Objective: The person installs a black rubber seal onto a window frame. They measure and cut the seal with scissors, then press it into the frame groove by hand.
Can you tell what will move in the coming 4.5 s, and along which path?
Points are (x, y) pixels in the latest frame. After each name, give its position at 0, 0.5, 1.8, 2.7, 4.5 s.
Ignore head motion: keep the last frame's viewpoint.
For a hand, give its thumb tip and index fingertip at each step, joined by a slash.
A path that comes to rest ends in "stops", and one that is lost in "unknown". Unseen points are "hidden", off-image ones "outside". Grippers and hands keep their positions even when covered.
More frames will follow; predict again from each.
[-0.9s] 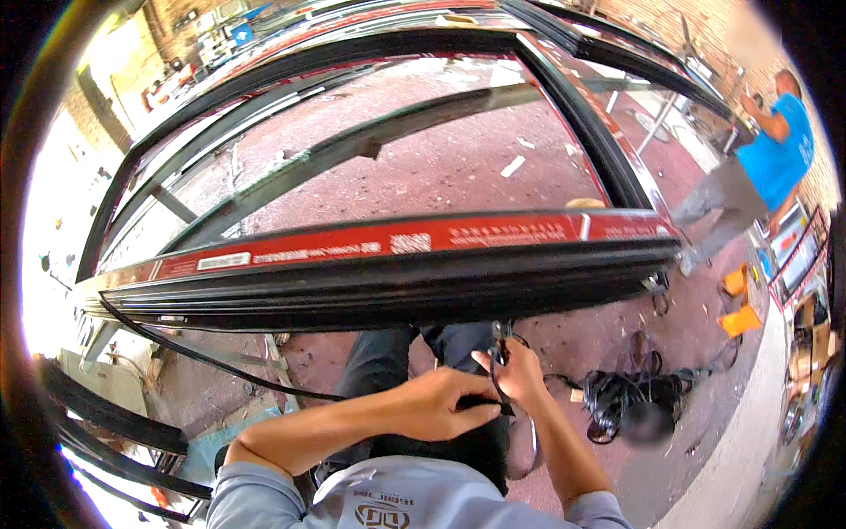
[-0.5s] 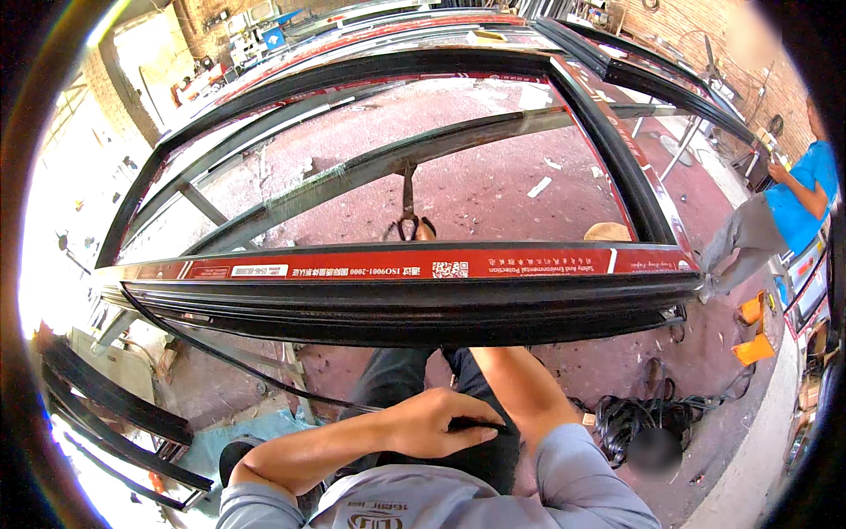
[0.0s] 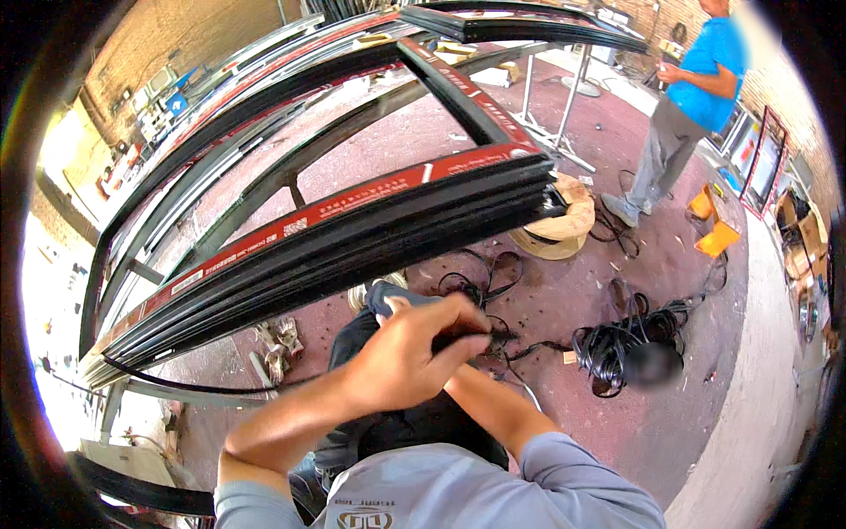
left hand: (476, 344)/(477, 326) (538, 141)/(526, 131) (529, 152)/(505, 117) (523, 158)/(479, 144) (439, 183)/(387, 183)
right hand: (377, 313)/(383, 294) (398, 337)/(403, 326) (393, 338)/(398, 329) stops

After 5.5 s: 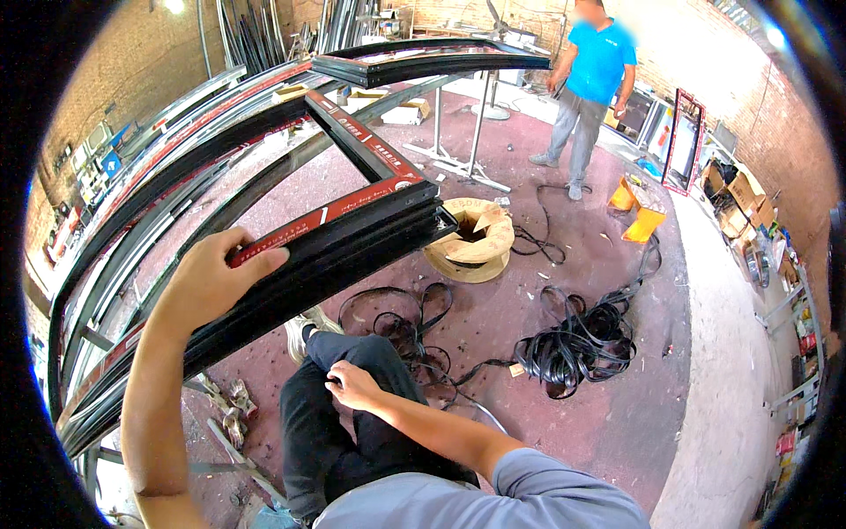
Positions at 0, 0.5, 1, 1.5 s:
left hand: (280, 255)/(244, 264) (257, 268)/(226, 276) (235, 285)/(211, 288) (216, 294)/(197, 295)

